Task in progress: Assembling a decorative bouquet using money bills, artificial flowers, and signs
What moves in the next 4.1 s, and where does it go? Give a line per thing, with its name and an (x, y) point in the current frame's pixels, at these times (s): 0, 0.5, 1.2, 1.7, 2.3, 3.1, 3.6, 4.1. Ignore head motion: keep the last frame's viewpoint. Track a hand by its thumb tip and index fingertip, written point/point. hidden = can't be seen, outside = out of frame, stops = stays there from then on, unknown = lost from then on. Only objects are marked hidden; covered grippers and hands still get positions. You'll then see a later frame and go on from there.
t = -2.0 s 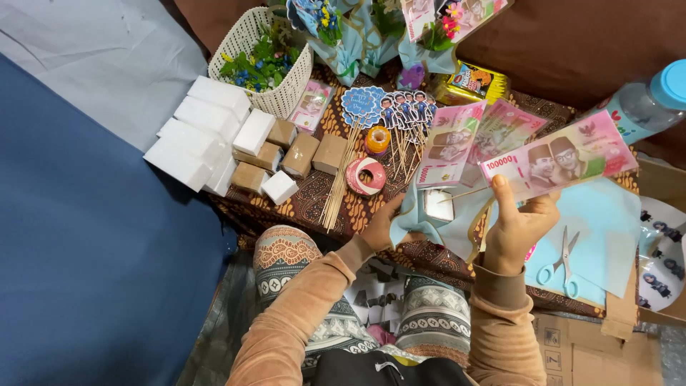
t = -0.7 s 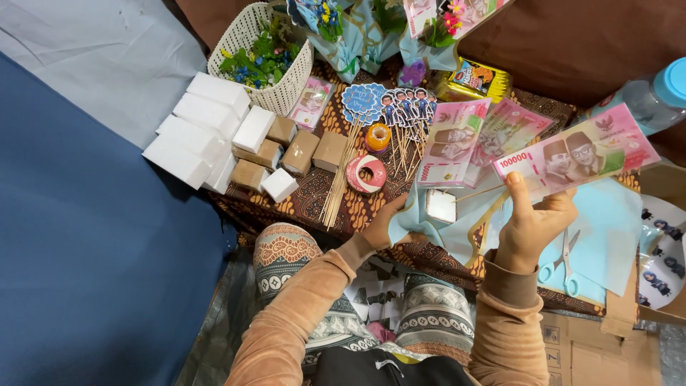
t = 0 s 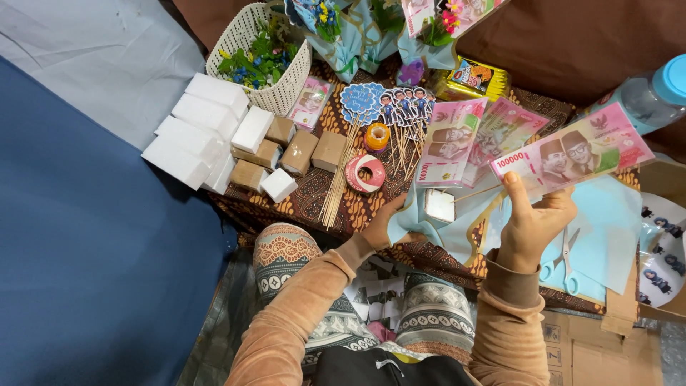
pink banknote on a stick: (571, 154) (560, 153) (551, 156) (537, 158) (519, 159) (518, 163) (509, 165) (515, 164)
left hand: (419, 240)/(424, 200) (418, 242)/(422, 198) (416, 240)/(422, 197) (408, 209)/(419, 194) (405, 190)/(419, 200) (408, 208)/(419, 194) (415, 233)/(419, 199) (407, 200)/(420, 193)
right hand: (512, 177)/(530, 173) (504, 178)/(517, 172) (496, 182)/(507, 174) (485, 182)/(494, 181) (469, 186)/(482, 188) (504, 175)/(514, 188) (494, 178)/(503, 184) (500, 176)/(507, 178)

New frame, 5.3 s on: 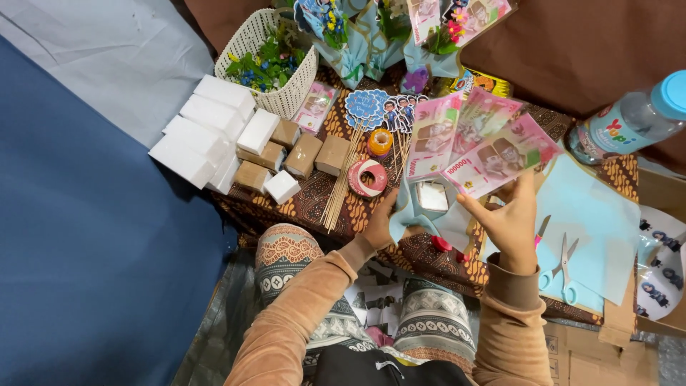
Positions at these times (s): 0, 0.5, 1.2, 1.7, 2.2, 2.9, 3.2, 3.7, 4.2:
money bouquet in light blue wrapping: (431, 198) (419, 192) (306, 156) (309, 155) (300, 153) (291, 139) (293, 138) (300, 136) (397, 160)
pink banknote on a stick: (501, 157) (476, 142) (294, 75) (299, 75) (276, 81) (267, 60) (270, 58) (285, 57) (454, 97)
blue Happy Teachers' Day sign on a stick: (364, 105) (364, 105) (364, 105) (364, 105) (364, 105) (364, 105) (364, 105) (369, 85) (500, 97)
left hand: (426, 234)/(414, 196) (416, 230)/(401, 192) (334, 183)/(309, 174) (340, 185)/(306, 171) (334, 177)/(303, 174) (324, 162)/(294, 154) (327, 159)/(292, 153) (329, 159)/(297, 151) (395, 198)/(379, 166)
right hand: (463, 199)/(506, 162) (489, 197)/(558, 175) (459, 233)/(462, 226) (420, 214)/(422, 206) (376, 208)/(382, 211) (385, 172)/(385, 167) (353, 118)/(359, 123) (369, 113)/(376, 111) (468, 154)/(471, 148)

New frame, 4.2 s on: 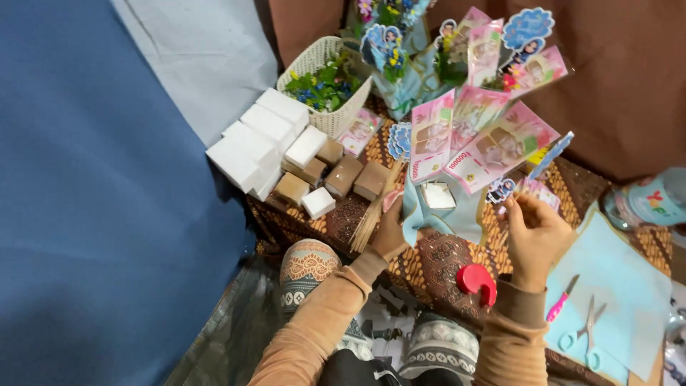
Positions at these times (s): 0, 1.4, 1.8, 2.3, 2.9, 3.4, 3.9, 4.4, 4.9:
money bouquet in light blue wrapping: (437, 197) (470, 239) stops
pink banknote on a stick: (502, 148) (564, 219) (566, 217) (545, 221) (545, 220) (546, 217) (540, 219) stops
blue Happy Teachers' Day sign on a stick: (551, 154) (597, 193) (563, 190) (560, 196) (561, 189) (563, 185) (542, 189) (532, 193) (535, 193)
left hand: (431, 232)/(418, 200) (454, 269)/(455, 228) (461, 270)/(456, 232) (451, 265)/(454, 224) (448, 272)/(453, 228) stops
right hand: (512, 202)/(515, 197) (527, 219)/(534, 224) (512, 216)/(516, 218) (577, 199)/(608, 171) (572, 195)/(587, 178) (568, 196)/(580, 185) (543, 196)/(555, 182) (533, 202)/(543, 182) (539, 203)/(543, 179)

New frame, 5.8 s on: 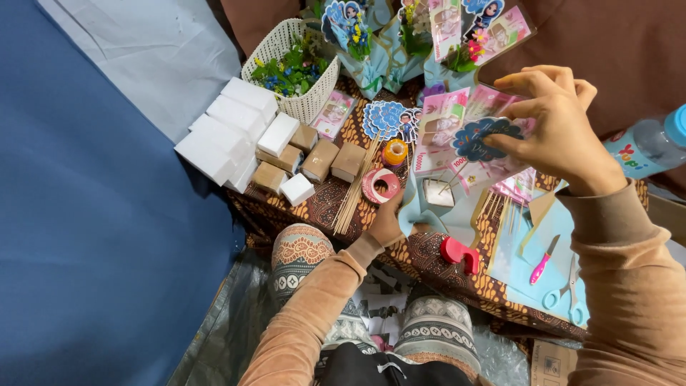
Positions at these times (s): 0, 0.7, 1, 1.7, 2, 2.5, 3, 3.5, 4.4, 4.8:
money bouquet in light blue wrapping: (437, 194) (437, 191) (436, 191) (433, 189) (432, 185) (431, 194) (425, 192) stops
pink banknote on a stick: (498, 165) (501, 160) (497, 162) (499, 145) (506, 134) (508, 147) (496, 147) (492, 144) (483, 131) (497, 140)
blue Happy Teachers' Day sign on a stick: (487, 139) (485, 132) (480, 133) (463, 135) (476, 133) (487, 130) (586, 177) (531, 139) (498, 130) (484, 131)
left hand: (428, 230)/(422, 196) (424, 229)/(419, 187) (425, 228)/(419, 190) (416, 215)/(417, 190) (424, 223)/(416, 189) (421, 212)/(407, 186) (418, 214)/(403, 186) (417, 215)/(402, 185) (419, 216)/(405, 190) (418, 216)/(407, 189)
right hand: (488, 148)/(497, 126) (490, 140)/(502, 123) (485, 144)/(488, 126) (471, 141)/(493, 106) (534, 85)/(552, 78) (453, 189)/(453, 184) (506, 183)/(508, 195) (477, 164)/(478, 170) (456, 157)/(458, 167) (453, 158)/(450, 161)

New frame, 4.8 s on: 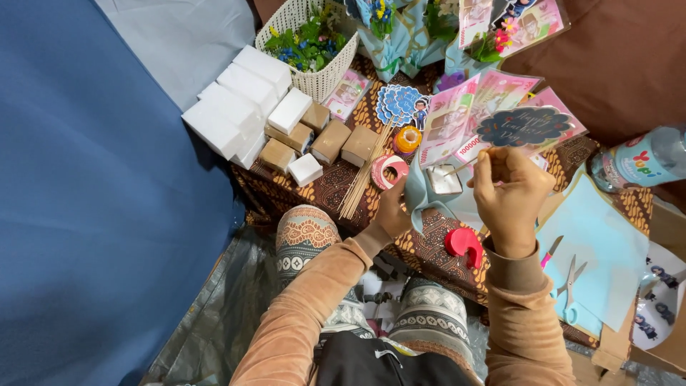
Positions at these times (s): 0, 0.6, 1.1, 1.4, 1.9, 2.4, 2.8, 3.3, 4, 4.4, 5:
pink banknote on a stick: (525, 137) (532, 118) (550, 114) (514, 136) (503, 145) (501, 148) (498, 153) (549, 133) (543, 134) (538, 121) (537, 128)
blue Happy Teachers' Day sign on a stick: (525, 127) (506, 123) (520, 129) (615, 103) (562, 73) (561, 70) (553, 74) (528, 94) (497, 117) (497, 111) (501, 109)
right hand: (487, 154)/(483, 156) (475, 154)/(472, 153) (484, 153)/(480, 157) (550, 141)/(546, 147) (511, 118)/(508, 125) (510, 116)/(507, 123) (507, 121)/(506, 126) (494, 138)/(491, 139) (474, 155)/(468, 158) (478, 148)/(475, 147) (475, 144)/(471, 147)

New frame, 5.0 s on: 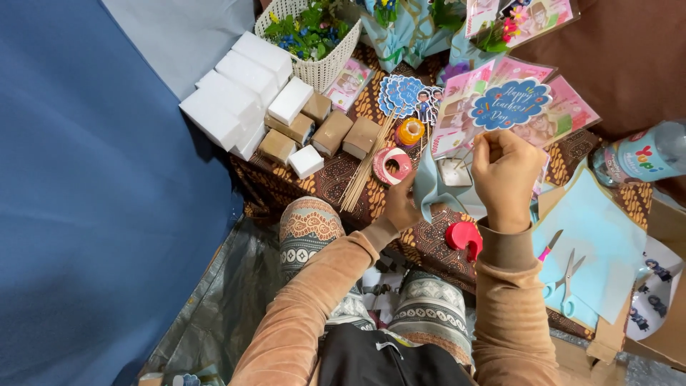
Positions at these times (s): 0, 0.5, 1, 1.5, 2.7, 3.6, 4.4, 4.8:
money bouquet in light blue wrapping: (453, 174) (450, 175) (445, 168) (432, 166) (434, 245) (347, 142) (430, 136) (455, 172)
pink banknote on a stick: (546, 124) (540, 123) (526, 104) (493, 108) (503, 198) (351, 42) (475, 65) (521, 130)
blue Happy Teachers' Day sign on a stick: (511, 104) (497, 112) (485, 103) (459, 97) (469, 183) (312, 57) (433, 67) (487, 125)
left hand: (440, 208)/(431, 176) (444, 206)/(433, 179) (443, 205)/(428, 177) (427, 206)/(417, 173) (436, 304)/(417, 243) (384, 182)/(347, 158) (433, 170)/(416, 127) (445, 202)/(438, 168)
right hand: (483, 140)/(479, 143) (475, 146)/(471, 152) (466, 144)/(474, 144) (531, 147)/(538, 137) (427, 290)/(429, 284) (470, 272)/(471, 255) (472, 242)/(471, 232) (477, 240)/(476, 231)

